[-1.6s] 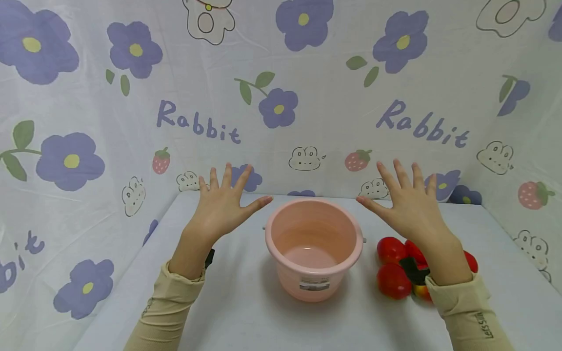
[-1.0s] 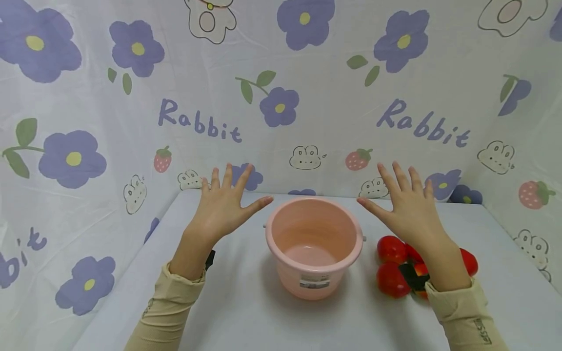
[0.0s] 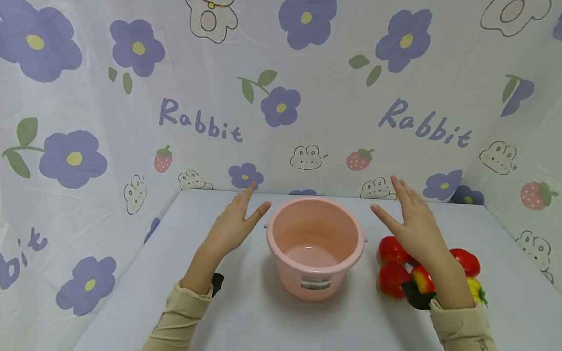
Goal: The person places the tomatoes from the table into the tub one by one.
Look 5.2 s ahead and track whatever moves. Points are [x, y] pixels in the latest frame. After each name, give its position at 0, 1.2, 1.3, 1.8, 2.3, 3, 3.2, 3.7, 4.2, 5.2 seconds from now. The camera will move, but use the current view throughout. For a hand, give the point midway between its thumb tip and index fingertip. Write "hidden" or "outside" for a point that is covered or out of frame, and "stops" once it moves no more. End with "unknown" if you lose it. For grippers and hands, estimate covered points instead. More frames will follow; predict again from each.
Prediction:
red tomato: [466, 262] [466, 262] [466, 262] [466, 262] [466, 262] [455, 260] [455, 260] [460, 260] [468, 250] [444, 212]
left hand: [268, 192] [276, 216] [276, 218] [276, 224] stops
right hand: [378, 191] [409, 203] [414, 205] [447, 217] [464, 235] [454, 242] [453, 242] [459, 241] [467, 230] [441, 197]

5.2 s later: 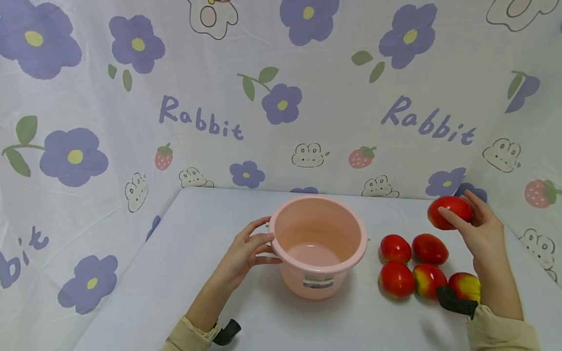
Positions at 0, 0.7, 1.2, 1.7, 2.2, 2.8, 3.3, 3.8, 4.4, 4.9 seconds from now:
red tomato: [449, 213] [419, 200] [386, 195] [356, 189] [327, 188] [311, 188] [327, 261] stops
right hand: [444, 196] [411, 181] [379, 178] [349, 174] [320, 174] [306, 170] [305, 169] [317, 170] [348, 170] [372, 175]

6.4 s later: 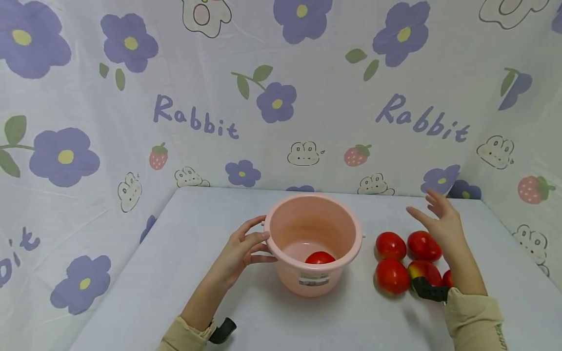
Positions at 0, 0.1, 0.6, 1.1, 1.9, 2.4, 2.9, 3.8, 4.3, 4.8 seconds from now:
red tomato: [423, 246] [423, 246] [423, 246] [421, 246] [423, 242] [420, 226] [411, 206] [376, 180] [351, 178] [325, 177]
right hand: [411, 196] [412, 198] [413, 211] [414, 219] [415, 216] [412, 200] [403, 180] [368, 157] [343, 157] [318, 159]

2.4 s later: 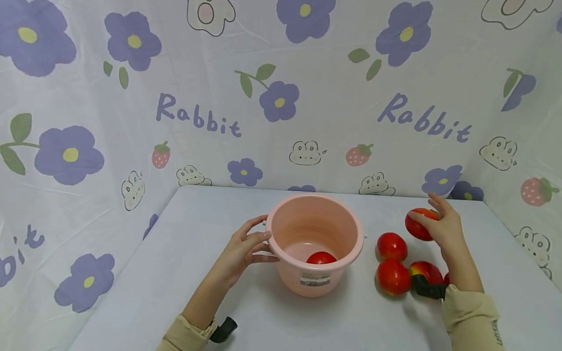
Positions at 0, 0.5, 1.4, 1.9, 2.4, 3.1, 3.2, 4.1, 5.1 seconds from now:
red tomato: [422, 224] [414, 204] [379, 178] [354, 176] [328, 175] [305, 177] [303, 178] [310, 243] [310, 243]
right hand: [414, 199] [405, 179] [371, 157] [346, 156] [320, 158] [298, 160] [296, 161] [292, 166] [330, 163]

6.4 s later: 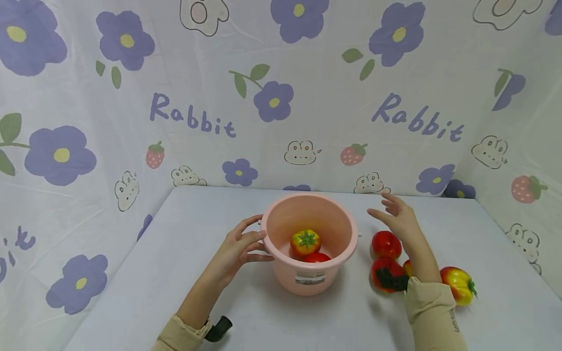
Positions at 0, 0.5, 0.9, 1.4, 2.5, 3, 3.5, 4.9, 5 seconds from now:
red tomato: [385, 245] [385, 245] [384, 243] [383, 244] [385, 231] [385, 220] [386, 207] [339, 174] [335, 173]
right hand: [372, 198] [377, 213] [377, 219] [375, 221] [377, 206] [377, 196] [378, 184] [331, 153] [328, 152]

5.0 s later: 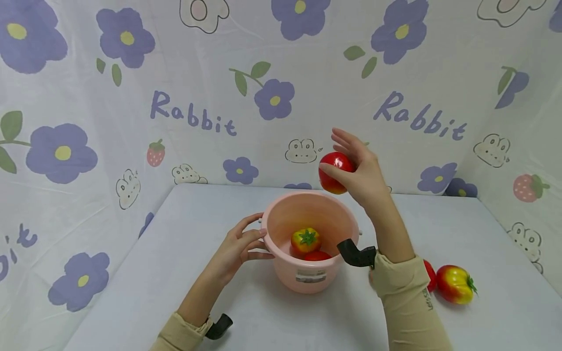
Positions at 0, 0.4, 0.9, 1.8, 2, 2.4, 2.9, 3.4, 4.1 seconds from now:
red tomato: [336, 173] [320, 171] [298, 175] [290, 250] stops
right hand: [329, 151] [313, 150] [291, 155] [281, 159] [282, 160] [290, 161] [308, 163] [331, 169] [358, 176]

